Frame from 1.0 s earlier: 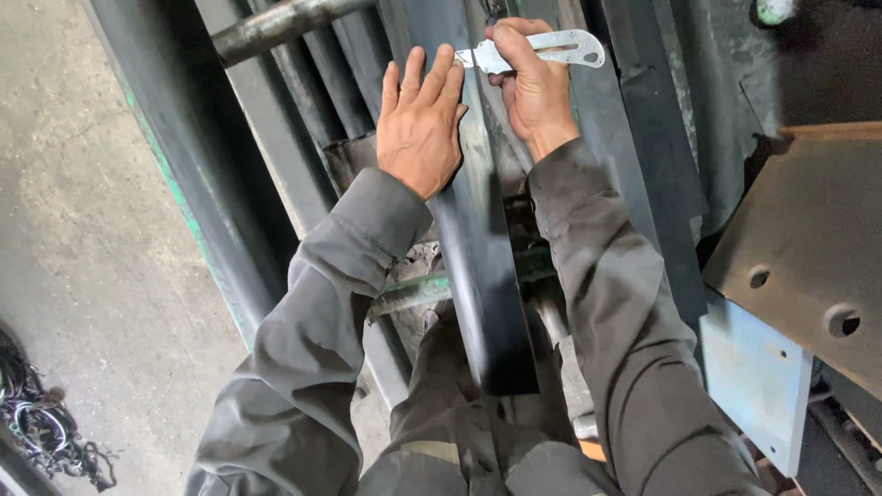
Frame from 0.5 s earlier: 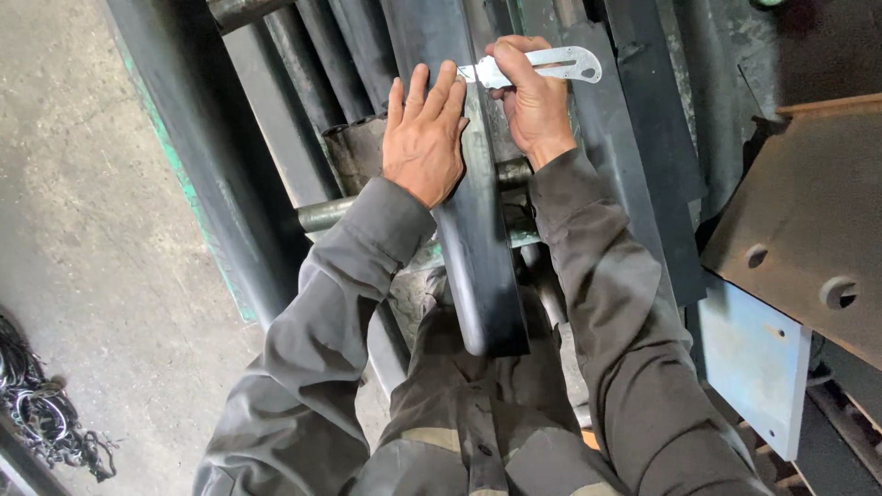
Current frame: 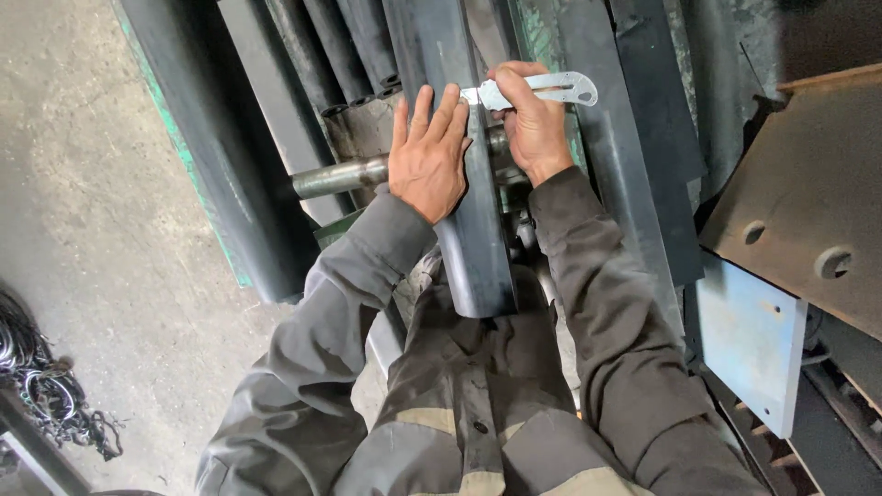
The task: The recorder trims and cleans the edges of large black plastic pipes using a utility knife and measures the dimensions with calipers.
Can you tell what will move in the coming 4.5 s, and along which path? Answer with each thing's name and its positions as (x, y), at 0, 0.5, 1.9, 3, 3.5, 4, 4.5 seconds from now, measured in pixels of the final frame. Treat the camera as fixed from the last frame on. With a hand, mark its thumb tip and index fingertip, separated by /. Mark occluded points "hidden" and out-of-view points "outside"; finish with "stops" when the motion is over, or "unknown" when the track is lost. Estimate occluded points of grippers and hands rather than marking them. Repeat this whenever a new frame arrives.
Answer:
silver utility knife: (528, 91) (545, 186) (678, 450) (706, 489) (664, 422) (565, 248) (533, 248)
large black plastic pipe: (455, 138) (455, 138) (455, 138) (455, 138) (470, 237) (468, 249) (478, 252)
left hand: (465, 141)/(461, 103) (485, 233)/(483, 199) (519, 363)/(519, 308) (577, 401)/(569, 344) (497, 357)/(502, 313) (483, 352)/(472, 312) (514, 326)/(485, 266)
right hand: (507, 75)/(508, 68) (524, 174)/(520, 167) (674, 425)/(657, 417) (711, 464)/(688, 453) (717, 413)/(686, 397) (574, 233)/(550, 230) (535, 247)/(528, 232)

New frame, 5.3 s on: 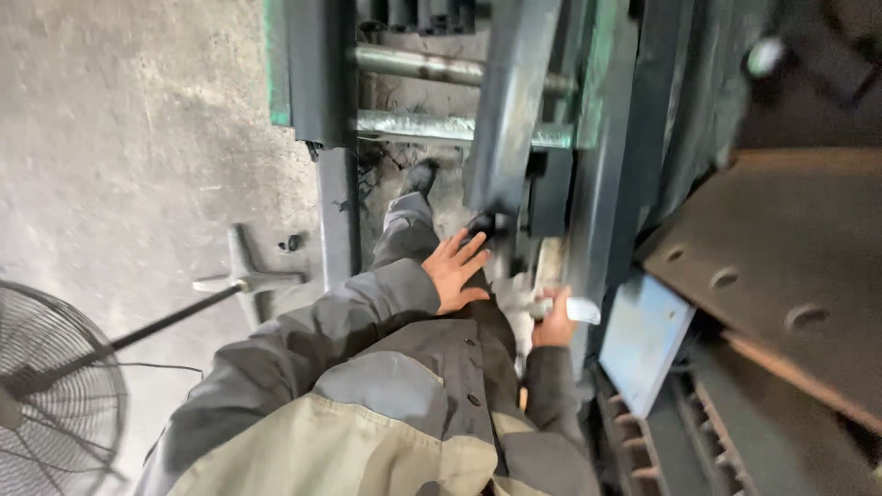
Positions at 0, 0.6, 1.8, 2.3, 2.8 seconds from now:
silver utility knife: (565, 309) (536, 271) (405, 123) (412, 115) (378, 95)
large black plastic pipe: (514, 103) outside stops
left hand: (483, 295)/(486, 251) (401, 236)/(403, 207) (293, 241)/(291, 243) (243, 219)/(248, 216) (119, 109)/(141, 116)
right hand: (566, 288)/(549, 289) (544, 247)/(538, 254) (400, 106)/(412, 104) (413, 103)/(424, 98) (369, 119)/(390, 116)

